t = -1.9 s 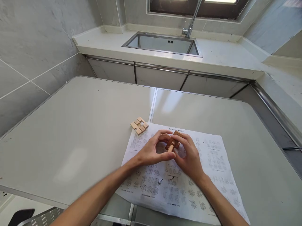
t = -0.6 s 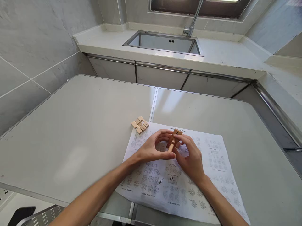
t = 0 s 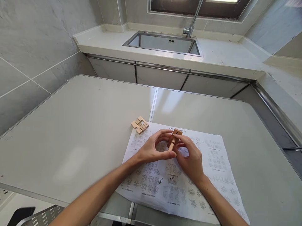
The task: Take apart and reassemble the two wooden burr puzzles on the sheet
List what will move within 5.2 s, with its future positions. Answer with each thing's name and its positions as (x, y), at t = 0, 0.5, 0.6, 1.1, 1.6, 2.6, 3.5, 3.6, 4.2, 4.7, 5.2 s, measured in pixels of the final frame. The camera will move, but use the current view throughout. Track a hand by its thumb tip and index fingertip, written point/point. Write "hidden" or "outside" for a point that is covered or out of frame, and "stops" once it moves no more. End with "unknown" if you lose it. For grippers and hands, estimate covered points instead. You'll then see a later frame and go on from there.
flat brown wooden piece with C-shaped slot: (172, 146) (172, 147) (170, 148) (165, 148) (164, 147) (162, 146) (161, 147) (162, 147) (165, 144) stops
flat brown wooden piece with oval slot: (176, 136) (178, 136) (178, 136) (176, 137) (177, 136) (177, 136) (189, 132) (188, 133) (184, 134) (180, 133) (176, 137)
left hand: (177, 158)/(176, 132) (178, 156)/(175, 137) (176, 153)/(172, 143) (170, 147)/(163, 154) (168, 145)/(163, 153) (167, 145)/(158, 153) (167, 145)/(157, 153) (167, 145)/(157, 153) (169, 145)/(169, 146) (171, 143)/(165, 147) (166, 138)/(160, 138)
right hand: (175, 145)/(174, 137) (177, 143)/(175, 137) (176, 143)/(175, 138) (175, 145)/(172, 139) (175, 145)/(173, 136) (177, 145)/(173, 134) (186, 139)/(185, 130) (186, 138)/(191, 127) (186, 136)/(183, 131) (185, 137)/(181, 132) (181, 139)/(177, 134)

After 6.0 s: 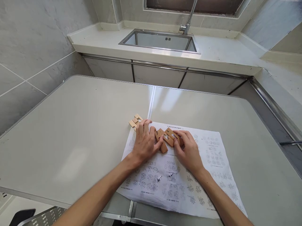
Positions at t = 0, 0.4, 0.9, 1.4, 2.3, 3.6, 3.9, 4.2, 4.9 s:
flat brown wooden piece with C-shaped slot: (161, 143) (161, 143) (164, 145) (159, 143) (150, 137) stops
flat brown wooden piece with C-shaped slot: (167, 138) (166, 138) (169, 143) (166, 147) (153, 136) stops
flat brown wooden piece with oval slot: (173, 135) (172, 135) (175, 140) (170, 138) (161, 133) stops
pale notched wooden bar: (136, 122) (136, 122) (136, 122) (136, 122) (144, 123) (141, 119) (143, 121) (143, 120) (138, 117)
pale notched wooden bar: (139, 117) (139, 117) (139, 117) (139, 117) (148, 120) (147, 116) (148, 117) (148, 118) (143, 115)
left hand: (163, 135)/(157, 132) (161, 136)/(158, 131) (169, 146)/(170, 135) (168, 152)/(172, 142) (137, 113)/(138, 116) (144, 123)/(141, 114) (146, 125)/(144, 116) (145, 123)/(144, 117) (142, 121)/(135, 112)
right hand: (177, 139)/(172, 132) (176, 139)/(172, 132) (176, 139)/(171, 137) (174, 141)/(170, 137) (173, 141)/(167, 139) stops

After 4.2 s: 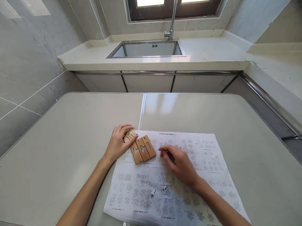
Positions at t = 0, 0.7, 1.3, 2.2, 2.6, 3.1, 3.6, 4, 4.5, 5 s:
flat brown wooden piece with C-shaped slot: (136, 153) (136, 153) (136, 153) (136, 153) (136, 153) (136, 153) (129, 152) (127, 151) (121, 150) (121, 150)
flat brown wooden piece with C-shaped slot: (143, 149) (143, 149) (143, 149) (143, 149) (143, 149) (143, 149) (135, 149) (134, 148) (129, 148) (129, 148)
flat brown wooden piece with oval slot: (149, 146) (149, 146) (149, 146) (149, 146) (149, 146) (149, 146) (144, 142) (143, 142) (136, 142) (136, 142)
pale notched wooden bar: (126, 138) (123, 135) (120, 134) (154, 157) (170, 154) (181, 147) (178, 146) (178, 146) (175, 146) (169, 148)
pale notched wooden bar: (129, 136) (126, 132) (124, 131) (160, 157) (176, 154) (186, 144) (183, 144) (182, 143) (181, 145) (178, 146)
pale notched wooden bar: (133, 133) (128, 129) (127, 128) (169, 150) (183, 148) (192, 146) (189, 145) (189, 145) (186, 145) (186, 145)
left hand: (136, 135)/(135, 129) (133, 133)/(126, 124) (132, 132)/(124, 123) (167, 160)/(169, 145) (182, 158)/(188, 142) (180, 156)/(173, 133) (165, 157)/(165, 138) (163, 156)/(165, 139) (165, 154)/(163, 138) (177, 160)/(172, 136)
right hand: (164, 152)/(159, 152) (165, 152)/(159, 152) (165, 152)/(159, 152) (165, 150)/(161, 151) (170, 146)/(171, 152) (180, 137)/(174, 144) (178, 137)/(172, 141) (177, 138)/(172, 142) (175, 139)/(170, 143) (175, 139)/(167, 143)

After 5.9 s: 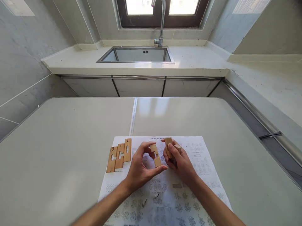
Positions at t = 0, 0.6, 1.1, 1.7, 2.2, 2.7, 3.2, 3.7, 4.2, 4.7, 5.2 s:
pale notched wooden bar: (156, 155) (154, 154) (155, 155) (153, 154) (152, 154) (158, 160) (158, 159) (155, 162) stops
pale notched wooden bar: (169, 148) (167, 147) (165, 144) (164, 145) (163, 146) (165, 142) (164, 143) (164, 143) (155, 151) (148, 150) (144, 146)
pale notched wooden bar: (177, 149) (177, 149) (179, 150) (177, 149) (177, 151) (180, 148) (180, 149) (180, 149) (175, 155) (167, 152) (165, 160)
left hand: (167, 167)/(156, 144) (165, 163)/(156, 143) (166, 166)/(157, 144) (165, 163)/(156, 143) (165, 162)/(155, 144) (167, 169)/(161, 151) (165, 168)/(161, 150) (165, 163)/(157, 144) (153, 151)/(155, 150) (145, 143)/(152, 150) (147, 144)/(152, 140)
right hand: (169, 142)/(162, 143) (168, 143)/(164, 149) (167, 144)/(168, 154) (167, 143)/(161, 146) (167, 145)/(163, 145) (170, 140)/(165, 142) (170, 141)/(165, 141) (169, 142)/(164, 142) (165, 152)/(158, 151) (169, 147)/(164, 154) (167, 148)/(162, 152)

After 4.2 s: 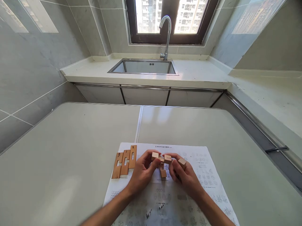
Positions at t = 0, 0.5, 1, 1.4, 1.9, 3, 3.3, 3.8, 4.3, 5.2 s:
pale notched wooden bar: (161, 158) (155, 157) (151, 153) (158, 157) (153, 153) (163, 159) (164, 161) (164, 162) (164, 162) (166, 167)
pale notched wooden bar: (181, 164) (174, 159) (172, 168) (170, 167) (168, 167) (168, 156) (168, 157) (166, 157) (166, 158) (164, 161)
left hand: (161, 157)/(161, 157) (153, 150)/(159, 157) (155, 151)/(158, 147) (156, 152)/(163, 158) (156, 154)/(159, 158) (166, 165)/(164, 145) (169, 169)/(165, 146) (170, 171)/(164, 150) (171, 173)/(164, 150) (165, 163)/(166, 155)
right hand: (171, 159)/(164, 159) (175, 155)/(170, 162) (173, 156)/(168, 160) (173, 156)/(169, 160) (173, 155)/(168, 158) (172, 158)/(167, 154) (171, 159)/(167, 155) (168, 161)/(167, 156) (170, 161)/(169, 157) (171, 159)/(174, 167)

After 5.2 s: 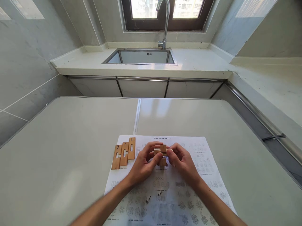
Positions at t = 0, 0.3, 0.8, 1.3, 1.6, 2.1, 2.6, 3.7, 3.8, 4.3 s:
pale notched wooden bar: (163, 157) (165, 158) (163, 158) (162, 159) (162, 159) (160, 157) (161, 160) (165, 158) (164, 158) (145, 141)
pale notched wooden bar: (161, 151) (162, 154) (162, 153) (162, 153) (162, 152) (159, 150) (161, 153) (164, 151) (163, 150) (145, 137)
left hand: (162, 153)/(164, 145) (164, 155)/(164, 146) (161, 151)/(163, 148) (160, 152)/(162, 149) (162, 152)/(162, 150) (157, 148)/(160, 145) (159, 150)/(163, 149) (172, 170)/(166, 146) (170, 168)/(166, 145) (150, 140)/(147, 134)
right hand: (168, 149)/(171, 157) (168, 148)/(174, 158) (167, 153)/(167, 158) (166, 155)/(160, 147) (166, 155)/(161, 148) (166, 154)/(162, 147) (166, 154)/(162, 152) (172, 146)/(166, 150) (176, 144)/(167, 148) (161, 159)/(165, 154)

